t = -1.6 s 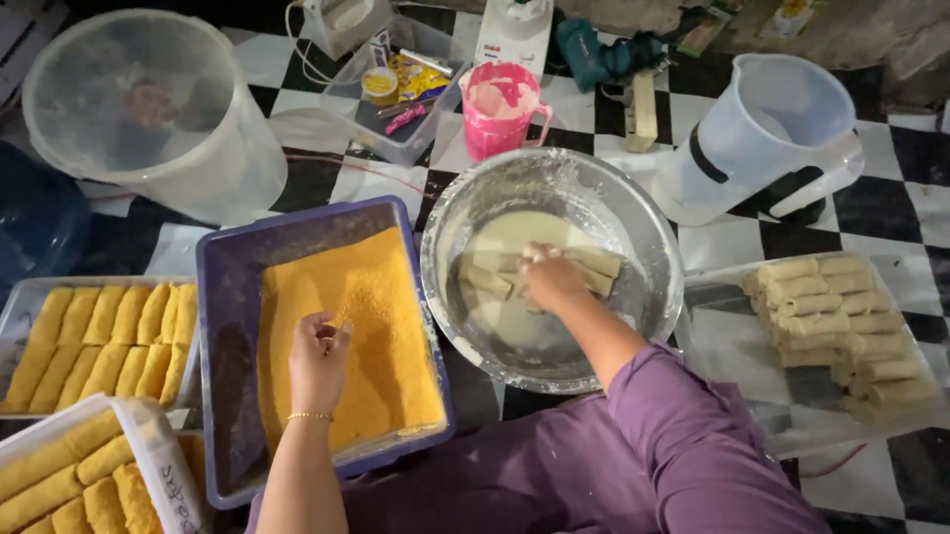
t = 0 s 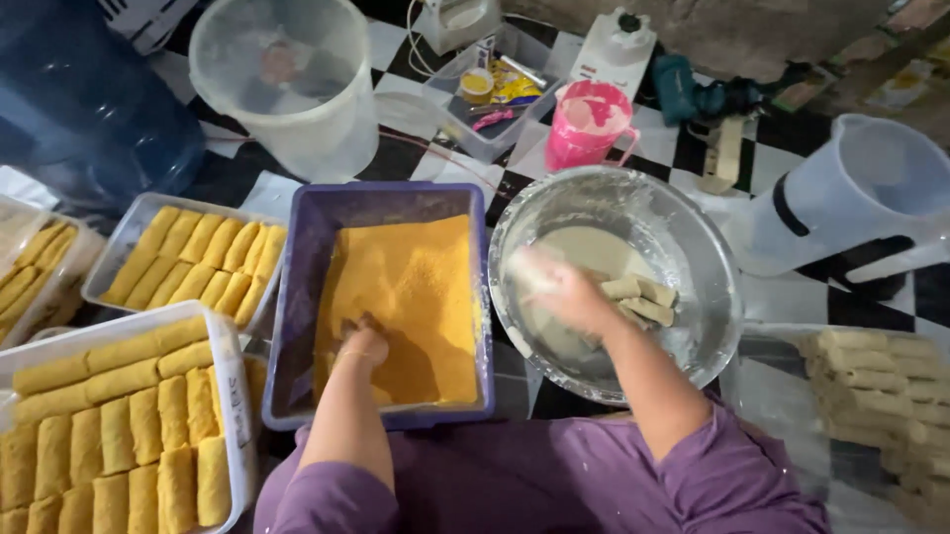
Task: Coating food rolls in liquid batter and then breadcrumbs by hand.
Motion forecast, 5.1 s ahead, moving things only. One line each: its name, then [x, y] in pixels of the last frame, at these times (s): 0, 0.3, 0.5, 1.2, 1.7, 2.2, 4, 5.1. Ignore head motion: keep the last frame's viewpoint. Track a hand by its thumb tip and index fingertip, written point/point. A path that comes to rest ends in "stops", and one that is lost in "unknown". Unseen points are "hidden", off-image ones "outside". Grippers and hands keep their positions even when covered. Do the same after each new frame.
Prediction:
food roll: [531, 271] [446, 364] [446, 364] [450, 366] [431, 304] [409, 256] stops
food roll: hidden [583, 269] [549, 260] [577, 252] [587, 235] [454, 252] stops
food roll: hidden hidden hidden hidden hidden [590, 276] [590, 276] [444, 351]
left hand: [374, 333]/[367, 322] [414, 327]/[404, 346] [422, 317]/[413, 342] [459, 384]/[451, 374] [434, 325]/[424, 328] [431, 326]/[428, 350] [406, 307]/[406, 333] [452, 374]/[445, 360]
right hand: [521, 296]/[523, 253] [464, 330]/[451, 328] [536, 267]/[532, 258] [572, 260]/[577, 257] [571, 251]/[599, 214] [503, 291]/[497, 294] [473, 314]/[465, 316] [546, 314]/[537, 303]

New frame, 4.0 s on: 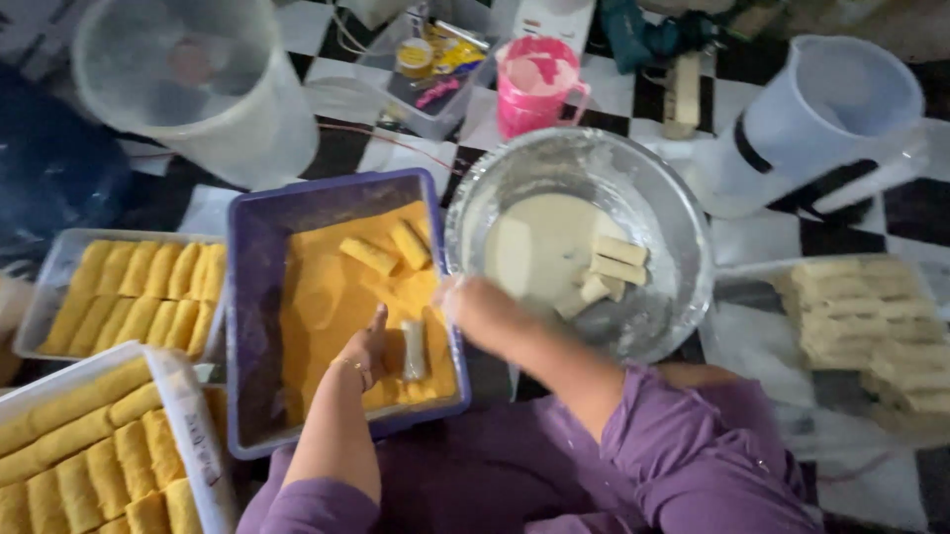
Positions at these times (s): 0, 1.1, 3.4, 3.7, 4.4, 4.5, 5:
food roll: [414, 350] [426, 343] [402, 253] stops
food roll: hidden [534, 303] [382, 275] [298, 254] stops
food roll: hidden [602, 282] [539, 235] [436, 354] [426, 342] stops
food roll: [617, 270] [617, 270] [617, 270] [617, 270] [558, 270] [537, 279] [553, 256]
left hand: [383, 303]/[389, 328] [438, 366]/[430, 352] [396, 304]/[375, 304] [400, 309]/[392, 335] [388, 299]/[373, 316] [380, 299]/[355, 315] [425, 377]/[422, 334]
right hand: [451, 303]/[443, 306] [529, 294]/[519, 283] [521, 262]/[539, 222] [454, 324]/[443, 322] [561, 283]/[562, 271] [545, 295]/[543, 273] [535, 238]/[544, 239]

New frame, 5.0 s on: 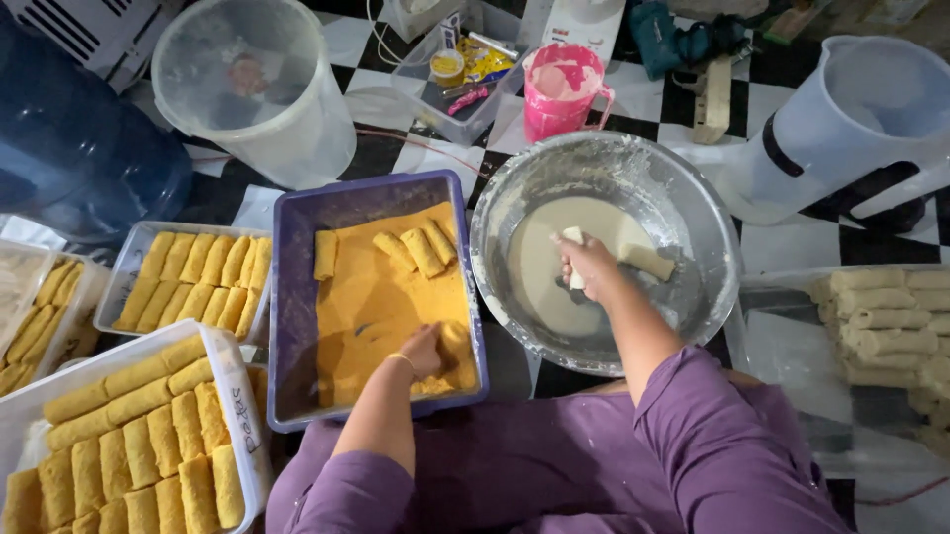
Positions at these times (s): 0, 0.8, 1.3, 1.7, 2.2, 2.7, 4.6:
food roll: [453, 344] [387, 280] stops
food roll: [573, 255] [445, 347] [446, 344] [451, 337] [424, 239] stops
food roll: [647, 261] [647, 261] [612, 262] [578, 265] [598, 250] [487, 288] [439, 339]
left hand: [446, 374]/[444, 332] [444, 339]/[441, 339] [429, 294]/[421, 306] [441, 354]/[444, 338] [453, 361]/[437, 339] [419, 350]/[430, 357] [431, 345]/[437, 342]
right hand: [554, 237]/[564, 239] [520, 259]/[508, 253] [618, 265]/[620, 263] [573, 247]/[577, 250] [617, 204]/[596, 220] [496, 299]/[478, 267] [896, 320]/[892, 307]

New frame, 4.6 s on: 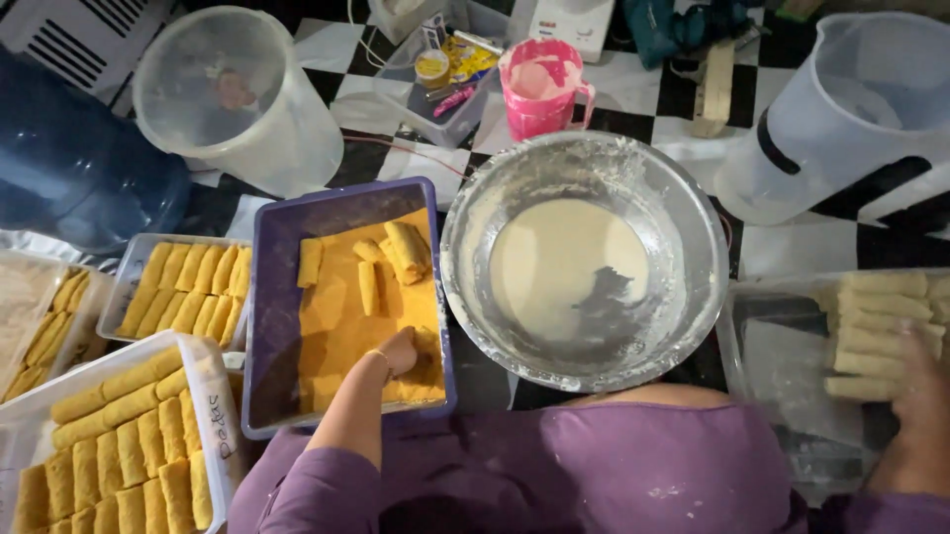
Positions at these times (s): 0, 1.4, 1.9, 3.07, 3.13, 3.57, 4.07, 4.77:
food roll: [423, 346] [325, 275] stops
food roll: hidden [566, 315] [566, 315] [539, 281] [547, 275] [539, 260] [365, 232] [365, 232]
food roll: hidden [582, 295] [564, 298] [564, 298] [564, 298] [564, 298] [564, 298] [545, 308]
left hand: [416, 351]/[424, 348] [349, 314]/[336, 312] [352, 312]/[343, 310] [377, 324]/[372, 323] [381, 327]/[377, 325] [430, 357]/[428, 334] [393, 317]/[407, 331] [407, 309]/[408, 322]
right hand: [912, 330]/[911, 315] [594, 270]/[594, 246] [593, 276]/[607, 258] [517, 266]/[515, 271] [532, 246]/[521, 262] [522, 246]/[521, 240] [476, 288]/[464, 283] [549, 309]/[551, 297]

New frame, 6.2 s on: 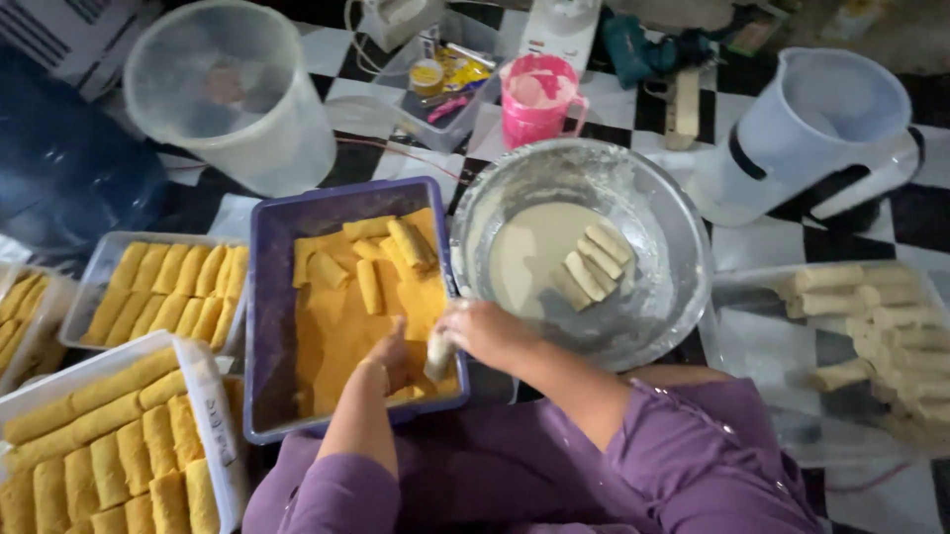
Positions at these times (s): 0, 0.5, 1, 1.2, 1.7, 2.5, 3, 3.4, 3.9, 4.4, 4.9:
food roll: [439, 353] [427, 347] [427, 351] [438, 347] [371, 251] stops
food roll: [572, 288] [559, 283] [539, 317] [533, 321] [535, 246] [421, 349] [423, 354] [433, 340] [373, 230] stops
food roll: [585, 276] [585, 276] [585, 276] [585, 276] [585, 276] [560, 272] [518, 309] [526, 275] [461, 309] [416, 349] [428, 351]
food roll: [595, 268] [595, 268] [595, 268] [595, 268] [595, 268] [595, 268] [595, 268] [595, 268] [595, 268] [590, 267] [560, 290]
left hand: [416, 356]/[432, 348] [422, 322]/[399, 331] [428, 329]/[419, 322] [430, 372]/[438, 334] [433, 336]/[432, 321] [418, 318]/[403, 328] [418, 339]/[421, 333] [422, 362]/[432, 334] [415, 364]/[410, 364] [418, 346]/[408, 336] [408, 301]/[418, 309]
right hand: [452, 329]/[442, 327] [563, 290]/[566, 287] [530, 326]/[525, 304] [526, 321]/[518, 305] [515, 265]/[538, 230] [559, 286]/[558, 273] [521, 319]/[511, 309] [507, 254]/[509, 273] [463, 328]/[449, 300] [580, 268]/[579, 265] [555, 296]/[562, 284]

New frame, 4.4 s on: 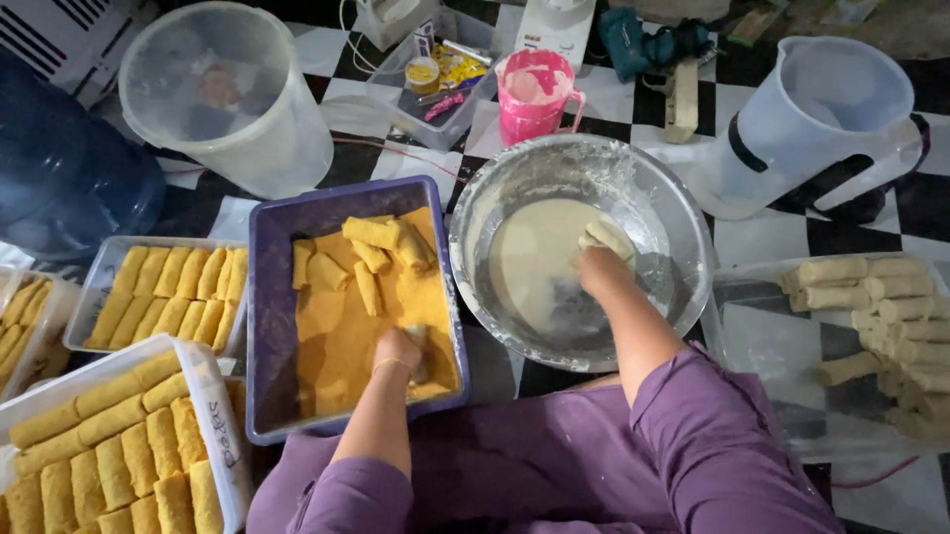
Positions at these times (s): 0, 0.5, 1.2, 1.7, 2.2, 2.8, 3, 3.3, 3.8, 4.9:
food roll: [417, 349] [429, 351] [358, 329] [326, 331] stops
food roll: [589, 261] [559, 285] [521, 272] [530, 271] [427, 347] [427, 347] [426, 350] [434, 343] [345, 305] [330, 312]
food roll: [598, 245] [598, 245] [598, 245] [598, 245] [598, 245] [561, 281] [538, 314] [511, 313] [520, 270] [415, 322]
left hand: [419, 346]/[409, 336] [406, 301]/[417, 310] [383, 336]/[363, 329] [437, 359]/[430, 347] [400, 306]/[421, 331] [410, 307]/[399, 316] [415, 302]/[416, 304] [438, 365]/[433, 344] [378, 317]/[348, 312] [422, 331]/[404, 328]
right hand: [580, 262]/[579, 259] [555, 291]/[562, 279] [509, 261]/[502, 269] [511, 242]/[515, 254] [463, 293]/[453, 289] [565, 285]/[569, 271] [536, 307]/[539, 295] [505, 304]/[504, 299] [507, 266]/[507, 264] [602, 246]/[608, 232]

